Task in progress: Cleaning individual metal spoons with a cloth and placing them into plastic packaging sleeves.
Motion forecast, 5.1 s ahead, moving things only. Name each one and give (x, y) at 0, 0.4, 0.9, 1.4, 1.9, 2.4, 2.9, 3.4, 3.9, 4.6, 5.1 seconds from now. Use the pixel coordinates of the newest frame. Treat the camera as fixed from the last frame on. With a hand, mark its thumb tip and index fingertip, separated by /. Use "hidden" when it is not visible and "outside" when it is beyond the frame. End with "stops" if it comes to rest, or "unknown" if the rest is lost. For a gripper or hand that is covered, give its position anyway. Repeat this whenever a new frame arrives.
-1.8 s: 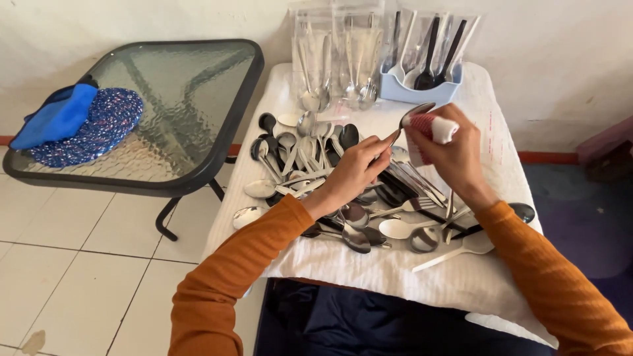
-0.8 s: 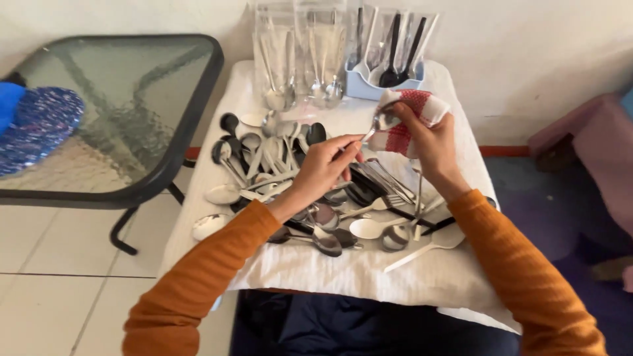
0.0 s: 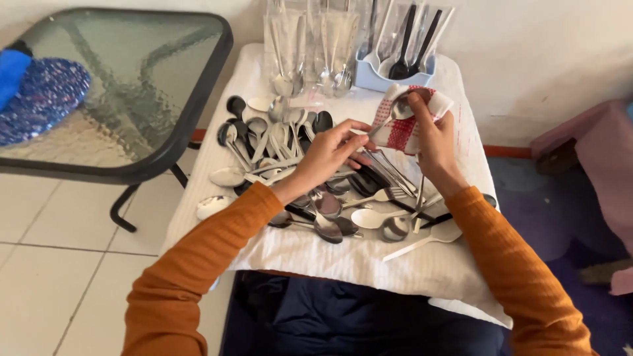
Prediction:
red and white checked cloth: (404, 121) (392, 126) (392, 136) (384, 152) (386, 153) (390, 141) (399, 127) (408, 117) (396, 126) (423, 100) (412, 108)
metal spoon: (378, 129) (383, 120) (392, 117) (369, 132) (366, 130) (317, 90) (366, 127) (365, 130) (366, 129) (358, 134) (369, 143)
left hand: (364, 140)/(371, 130) (369, 135)/(365, 114) (375, 138)/(370, 110) (364, 121)/(379, 116) (363, 118)/(375, 122) (311, 83)/(325, 72) (364, 135)/(371, 119) (367, 140)/(374, 122) (365, 141)/(372, 120) (361, 136)/(371, 122) (367, 141)/(379, 141)
right hand: (404, 93)/(404, 94) (384, 111)/(389, 106) (389, 107)/(385, 122) (357, 121)/(366, 143) (361, 119)/(374, 147) (374, 143)/(377, 137) (379, 121)/(390, 108) (388, 106)/(400, 99) (382, 117)/(392, 112) (400, 96)/(408, 92) (392, 100)/(396, 93)

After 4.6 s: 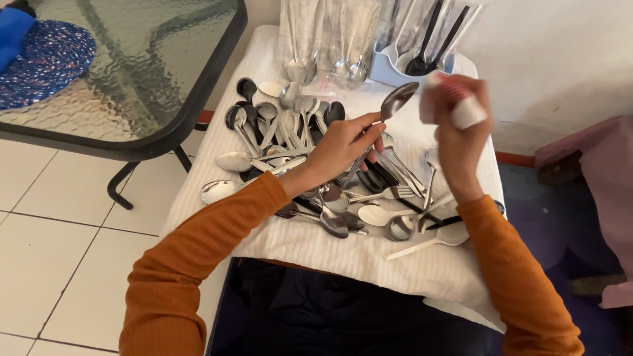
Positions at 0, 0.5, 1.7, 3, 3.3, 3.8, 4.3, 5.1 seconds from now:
red and white checked cloth: (450, 99) (435, 106) (408, 128) (394, 151) (395, 158) (376, 166) stops
metal spoon: (376, 129) (387, 138) (411, 108) (371, 111) (368, 108) (364, 128) (369, 154) (358, 157)
clear plastic sleeve: hidden hidden hidden hidden hidden hidden (380, 107) (366, 106)
left hand: (379, 130)/(391, 117) (386, 136)/(398, 137) (384, 134)/(384, 96) (360, 95)/(375, 91) (356, 93)/(373, 88) (368, 110)/(386, 118) (380, 158)/(387, 152) (334, 111)/(338, 102)
right hand: (425, 93)/(434, 88) (416, 96)/(420, 89) (407, 103)/(409, 99) (377, 127)/(382, 138) (380, 119)/(384, 136) (379, 139)/(382, 121) (426, 118)/(426, 104) (413, 134)/(412, 129)

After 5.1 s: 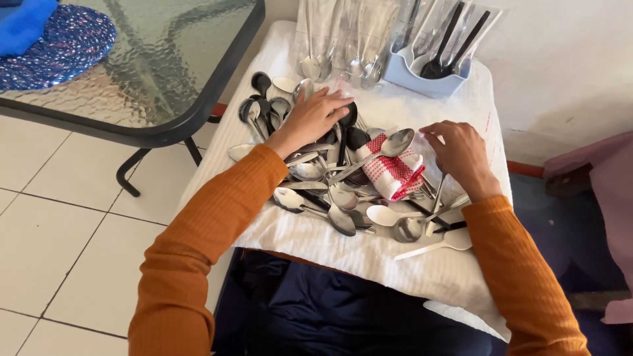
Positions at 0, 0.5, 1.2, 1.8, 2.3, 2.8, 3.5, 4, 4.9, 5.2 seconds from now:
metal spoon: (371, 158) (371, 158) (371, 158) (371, 158) (375, 154) (412, 131) (487, 86) (467, 88) (467, 91) (454, 96)
clear plastic sleeve: (381, 107) (382, 94) (407, 55) (395, 101) (360, 88) (359, 79) (359, 85) (357, 96) (362, 99) (366, 101)
left hand: (348, 110)/(352, 101) (354, 91)/(362, 81) (342, 62)/(354, 42) (387, 117)/(402, 97) (365, 87)/(364, 79) (363, 83)/(365, 77) (366, 92)/(365, 85) (373, 107)/(375, 98) (372, 109)/(372, 98) (373, 112)/(374, 106)
right hand: (425, 138)/(424, 133) (432, 130)/(432, 121) (459, 103)/(465, 103) (391, 135)/(400, 110) (361, 176)/(342, 170) (390, 144)/(388, 135) (535, 88)/(520, 86) (511, 90)/(493, 89) (510, 91)/(495, 92) (494, 95)/(477, 93)

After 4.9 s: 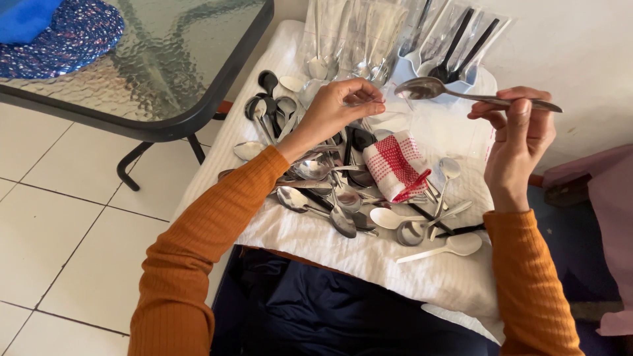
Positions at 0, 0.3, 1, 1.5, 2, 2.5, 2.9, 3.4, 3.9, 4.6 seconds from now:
metal spoon: (477, 97) (464, 101) (432, 114) (410, 122) (413, 113) (412, 111) (409, 113) (403, 117) (396, 116) (405, 118)
clear plastic sleeve: (371, 101) (374, 103) (378, 107) (393, 112) (406, 104) (412, 114) (412, 115) (410, 122) (426, 98) (410, 105)
left hand: (380, 111)/(381, 100) (381, 115)/(383, 108) (383, 116)/(388, 106) (394, 118)/(404, 112) (377, 114)/(379, 105) (387, 105)/(396, 95) (378, 110)/(382, 98) (374, 109)/(382, 108) (385, 112)/(393, 113) (367, 97)/(372, 96)
right hand: (521, 99)/(505, 99) (505, 101)/(486, 99) (464, 111)/(447, 108) (425, 122)/(428, 113) (460, 108)/(444, 109) (449, 117)/(462, 116) (452, 113)/(471, 113) (469, 109)/(437, 111) (440, 113)/(444, 85) (469, 100)/(462, 101)

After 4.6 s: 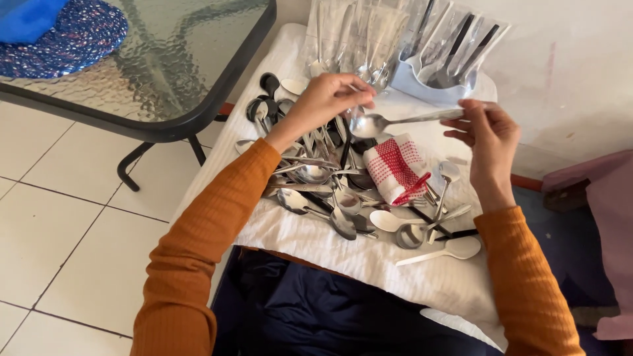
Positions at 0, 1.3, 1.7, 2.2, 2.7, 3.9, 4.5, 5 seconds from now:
red and white checked cloth: (398, 170) (398, 170) (398, 170) (398, 170) (403, 171) (398, 174) (410, 171) (447, 129)
metal spoon: (405, 121) (362, 130) stops
clear plastic sleeve: (410, 109) (384, 130) stops
metal spoon: (334, 172) (334, 172) (334, 172) (331, 174) (383, 130) (375, 131) (392, 119) (392, 129)
left hand: (368, 100)/(373, 99) (370, 103)/(374, 96) (360, 183)/(353, 168) (343, 183)/(355, 173) (393, 134)/(395, 121) (375, 141)/(381, 136) (392, 131)/(399, 141) (392, 140)/(402, 133)
right hand: (469, 104)/(462, 105) (422, 131)/(419, 118) (403, 155)/(399, 145) (401, 162)/(396, 148) (421, 135)/(398, 129) (402, 168)/(415, 155) (408, 166)/(401, 160) (426, 124)/(448, 109)

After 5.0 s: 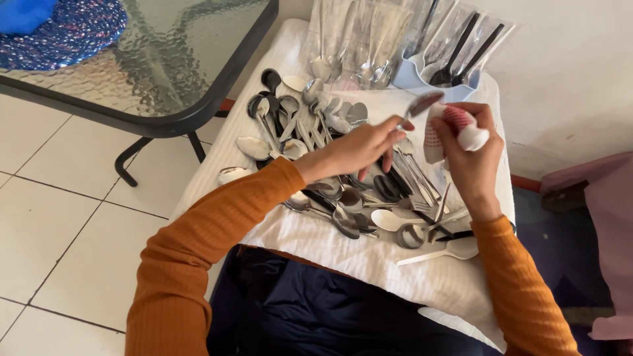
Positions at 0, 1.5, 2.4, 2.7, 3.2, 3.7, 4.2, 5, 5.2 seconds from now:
red and white checked cloth: (451, 129) (439, 132) (445, 130) (486, 118) (475, 122) (467, 128) (451, 143) (467, 135) (465, 125)
metal spoon: (396, 129) (403, 135) (403, 135) (406, 134) (413, 137) (419, 139) (422, 141) (417, 142) (414, 142)
left hand: (396, 139)/(405, 133) (402, 147)/(413, 137) (399, 145)/(412, 134) (404, 142)/(421, 133) (404, 147)/(415, 152) (405, 147)/(416, 153) (410, 148)/(417, 158) (409, 148)/(421, 154) (405, 147)/(415, 151)
right hand: (430, 123)/(452, 109) (419, 126)/(439, 122) (424, 118)/(444, 114) (480, 99)/(491, 104) (464, 108)/(477, 105) (459, 97)/(462, 106) (469, 92)/(460, 105) (448, 108)/(465, 116) (448, 107)/(464, 110)

